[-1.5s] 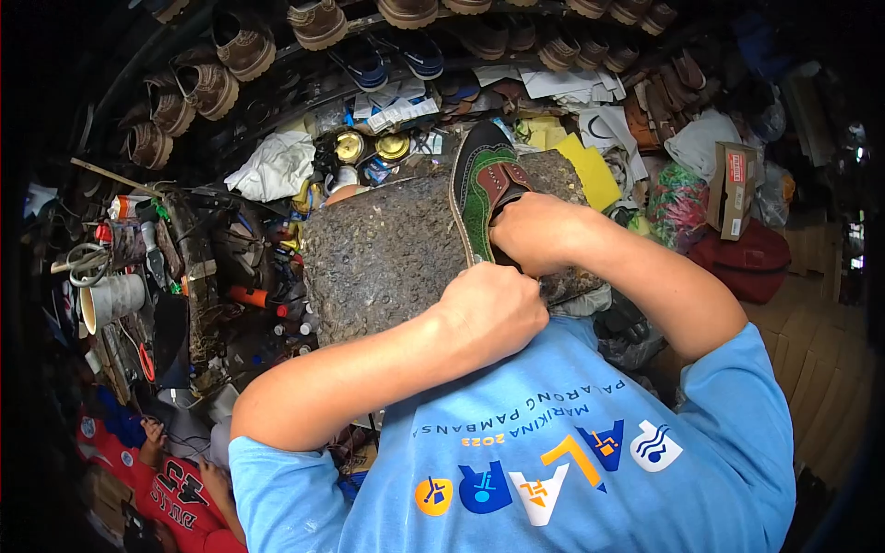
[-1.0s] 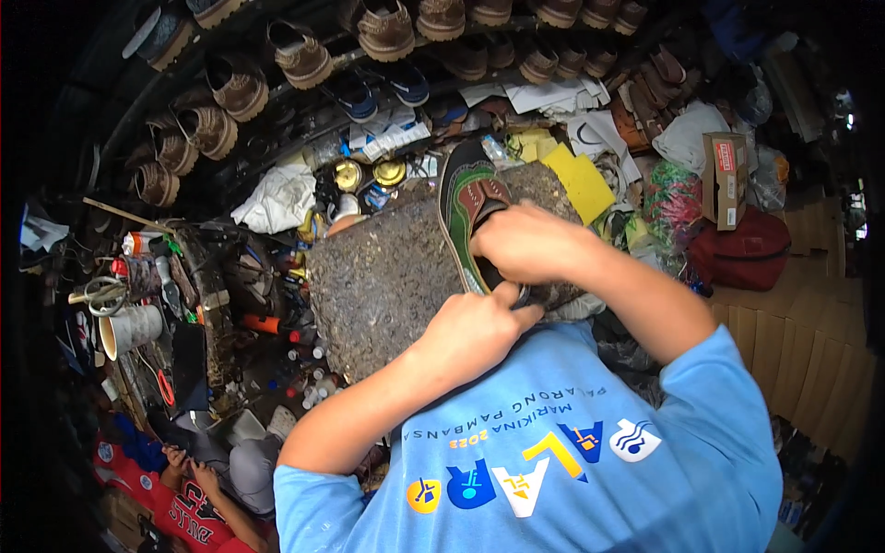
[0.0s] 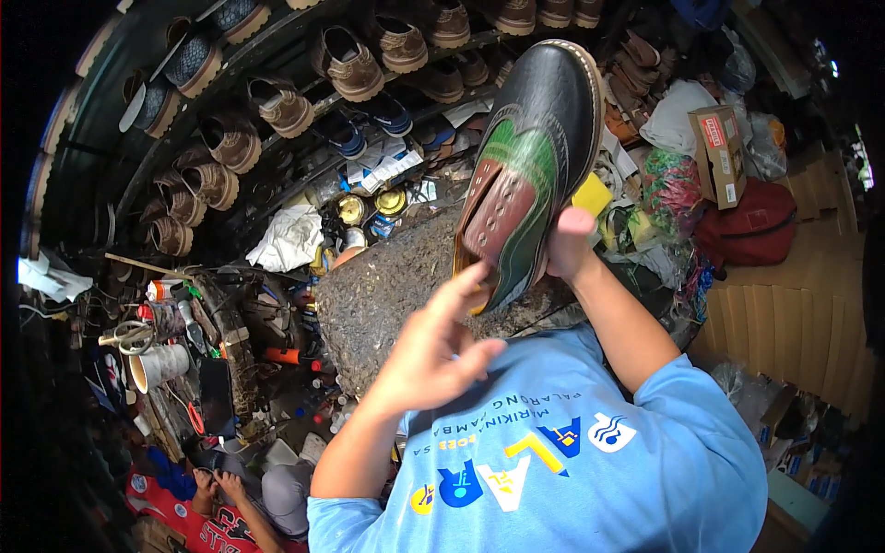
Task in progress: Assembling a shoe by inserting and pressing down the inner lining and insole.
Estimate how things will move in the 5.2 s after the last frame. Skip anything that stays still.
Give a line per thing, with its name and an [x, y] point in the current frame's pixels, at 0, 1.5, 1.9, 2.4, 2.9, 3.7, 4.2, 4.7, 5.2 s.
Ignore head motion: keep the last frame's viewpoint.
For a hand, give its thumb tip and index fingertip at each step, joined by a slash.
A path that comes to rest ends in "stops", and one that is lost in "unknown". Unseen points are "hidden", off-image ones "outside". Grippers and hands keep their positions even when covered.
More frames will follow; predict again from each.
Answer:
green, brown and black brogue shoe: [526, 173] [240, 222] [109, 191] stops
green, brown and black brogue shoe: [152, 105] [152, 105] [152, 105] [161, 93] [143, 148] [410, 273] [407, 295] [400, 276] [400, 276]
black leather insole liner: [133, 106] [133, 106] [133, 106] [137, 101] [81, 168] [322, 358] [313, 362] [331, 350] [471, 292]
left hand: [492, 346]/[479, 276] [331, 342]/[280, 340] [131, 202]/[112, 211] [150, 97]/[158, 121] [97, 153]/[107, 166] [339, 392]/[336, 369] [307, 384]/[315, 369] [336, 370]/[338, 398] [490, 271]/[400, 191]
right hand: [566, 217]/[496, 171] [409, 208]/[380, 194] [486, 267]/[474, 245] [574, 260]/[567, 242] [543, 298]/[533, 271] [450, 378]/[431, 313] [498, 342]/[515, 304] [543, 287]/[528, 227] [607, 219]/[437, 233]

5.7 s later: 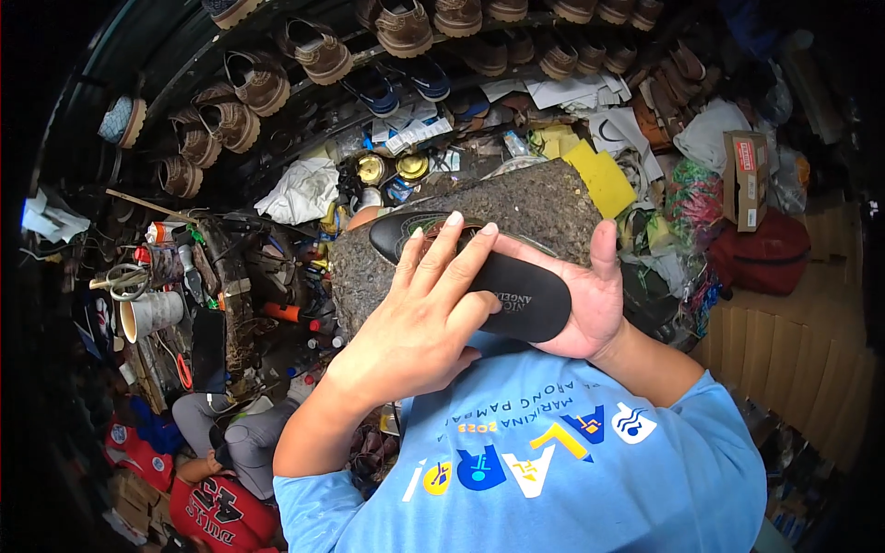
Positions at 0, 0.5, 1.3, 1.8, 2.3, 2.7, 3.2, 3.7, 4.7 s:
black leather insole liner: [514, 296] [485, 290] [456, 323] [455, 321] [456, 327] [458, 327] [459, 324] [466, 337] [462, 341]
left hand: [467, 359]/[493, 301] [456, 287]/[405, 231] [433, 295]/[377, 240] [432, 296]/[375, 241] [433, 306]/[373, 246] [434, 306]/[375, 248] [433, 305]/[375, 247] [443, 315]/[382, 248] [442, 324]/[382, 251]
right hand: [615, 217]/[479, 237] [541, 291]/[497, 214] [477, 288]/[451, 239] [474, 290]/[449, 244] [476, 298]/[451, 258] [476, 299]/[450, 258] [480, 302]/[451, 261] [453, 297]/[436, 239] [462, 291]/[439, 257]

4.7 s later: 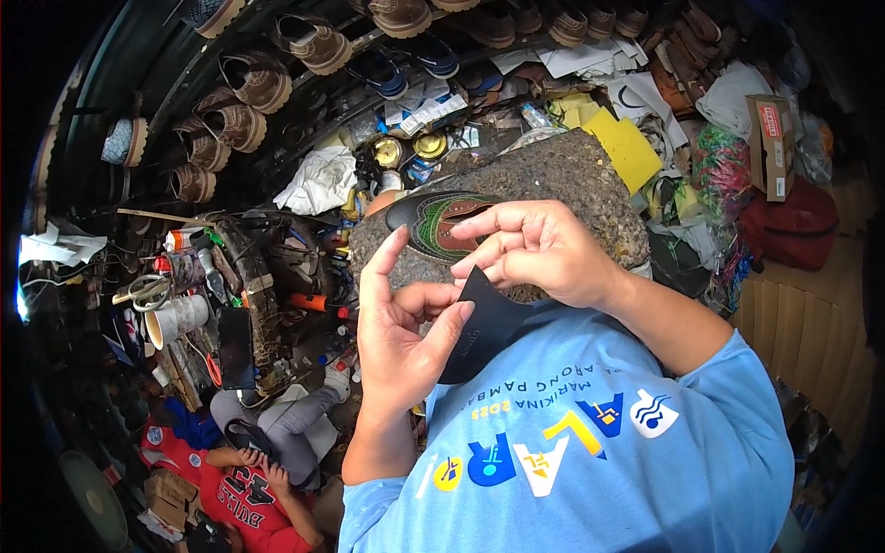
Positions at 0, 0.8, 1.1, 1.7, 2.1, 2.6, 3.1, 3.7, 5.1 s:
green, brown and black brogue shoe: [454, 225] [454, 225] [454, 225] [454, 225] [454, 225] [454, 225] [454, 225] [495, 240] [490, 230]
black leather insole liner: [483, 325] [482, 326] [480, 326] [463, 317] [466, 318] [446, 283] [438, 323] [276, 298] [599, 239]
left hand: [463, 307]/[398, 234] [460, 309]/[391, 235] [459, 308]/[390, 237] [440, 298]/[373, 239] [443, 299]/[375, 237] [409, 293]/[353, 251] [427, 363]/[415, 347] [269, 322]/[277, 274] [555, 268]/[571, 233]
right hand: [482, 272]/[457, 237] [477, 280]/[451, 225] [478, 280]/[448, 229] [476, 296]/[457, 238] [488, 295]/[456, 259] [473, 359]/[448, 283] [482, 338]/[486, 315] [587, 285]/[580, 246] [624, 282]/[640, 213]

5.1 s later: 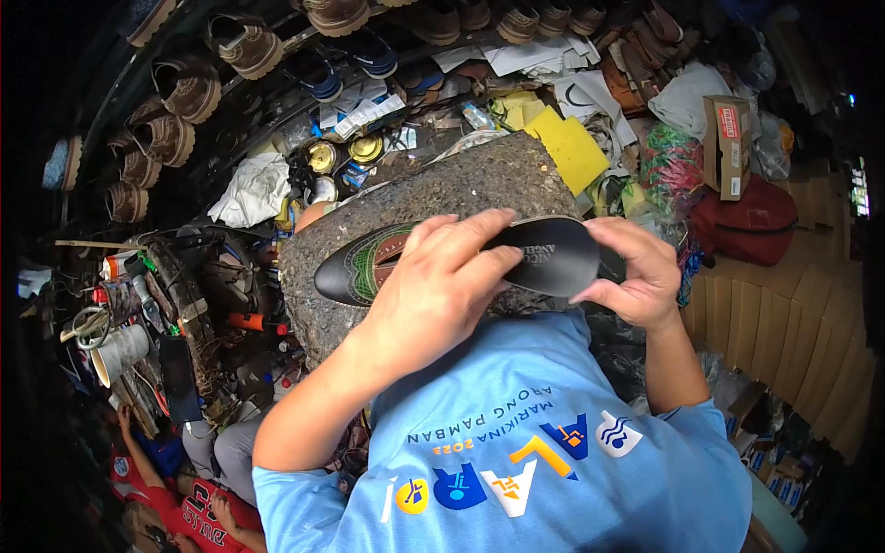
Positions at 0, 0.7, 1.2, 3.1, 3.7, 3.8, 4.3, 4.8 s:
green, brown and black brogue shoe: [415, 263] [446, 257] [432, 256] [448, 244] [443, 259] [448, 258] [461, 244] [434, 245]
black leather insole liner: [542, 257] [502, 244] [504, 243] [498, 253] [475, 255] [475, 258] [476, 249] [466, 257]
left hand: [494, 289]/[511, 252] [444, 263]/[468, 252] [457, 270]/[458, 270] [466, 280]/[460, 275] [466, 295]/[459, 287] [464, 296]/[459, 287] [453, 292]/[455, 287] [451, 307]/[463, 282]
right hand: [571, 301]/[589, 229] [517, 281]/[534, 257] [510, 261]/[524, 235] [505, 282]/[509, 235] [519, 272]/[523, 267] [518, 273]/[521, 269] [506, 271]/[507, 264] [522, 296]/[506, 276]

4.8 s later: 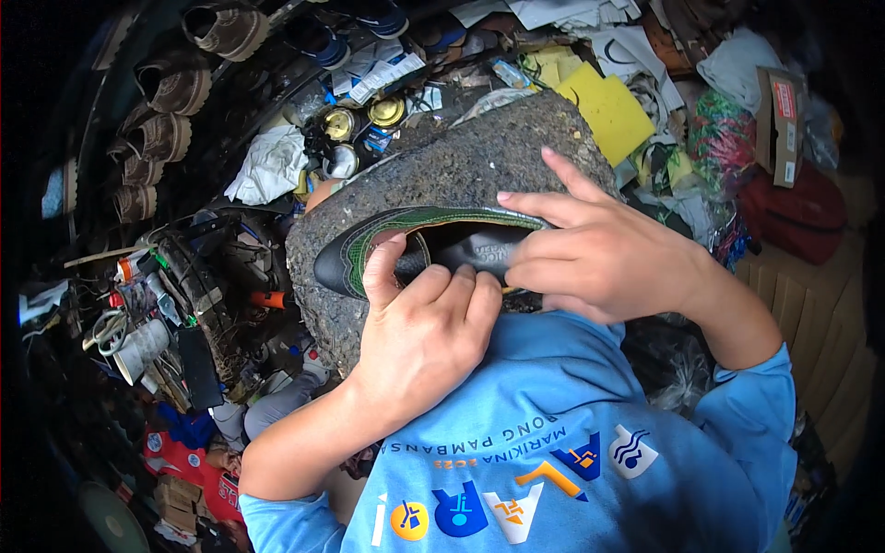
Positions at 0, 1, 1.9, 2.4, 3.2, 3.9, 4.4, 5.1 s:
green, brown and black brogue shoe: [436, 246] [487, 169] [443, 191] [454, 193] [451, 195] [453, 196] [454, 195] [431, 205]
black leather insole liner: [483, 250] [486, 234] [474, 257] [467, 271] [477, 288] [484, 282] [486, 280] [455, 256]
left hand: [465, 308]/[477, 280] [455, 316]/[472, 279] [449, 276]/[461, 258] [397, 263]/[439, 221] [438, 259]/[442, 237] [444, 258]/[443, 228] [445, 254]/[445, 232] [379, 300]/[416, 258]
right hand: [546, 298]/[529, 274] [586, 118]/[465, 120] [508, 309]/[516, 310] [500, 345]/[506, 342] [498, 359]/[506, 354] [496, 356]/[509, 353] [498, 357]/[512, 353] [517, 348]/[506, 334]

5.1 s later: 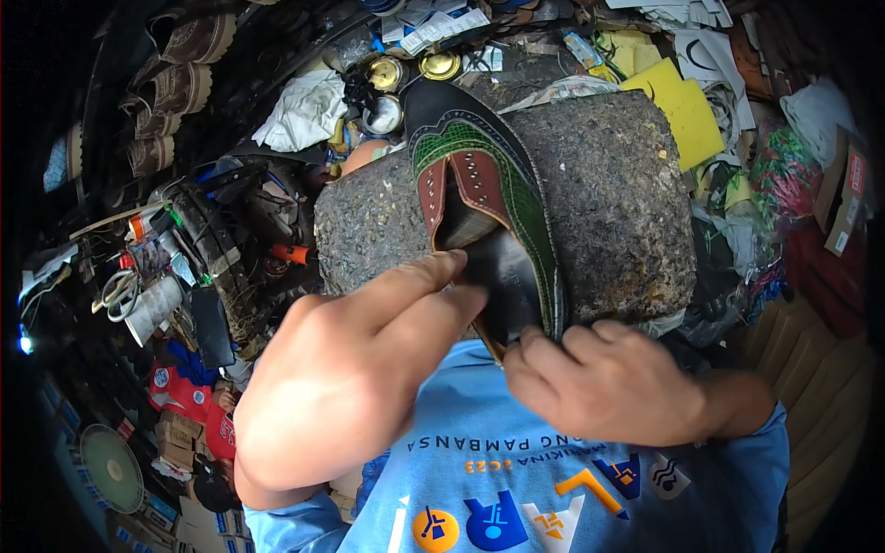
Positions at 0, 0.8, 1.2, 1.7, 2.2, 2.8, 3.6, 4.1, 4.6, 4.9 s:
green, brown and black brogue shoe: [484, 214] [476, 216] [472, 217] [481, 220] [573, 167] [525, 164] [506, 158] [500, 174] [497, 177] [506, 173]
black leather insole liner: [503, 281] [489, 271] [485, 272] [496, 286] [597, 233] [518, 200] hidden hidden [510, 275] [513, 286]
left hand: [412, 333]/[462, 295] [455, 352]/[485, 343] [435, 358]/[473, 352] [514, 400]/[513, 362] [559, 401]/[574, 344] [482, 317]/[519, 291] [492, 243]/[493, 222] [483, 259]/[480, 249] [491, 288]/[486, 250] [477, 286]/[483, 241]
right hand: [547, 379]/[539, 363] [545, 346]/[569, 335] [544, 347]/[564, 334] [600, 249]/[597, 190] [693, 125]/[513, 116] [677, 93]/[511, 93] [599, 88]/[474, 117] [589, 111]/[491, 113] [598, 116]/[497, 109] [605, 123]/[501, 108]

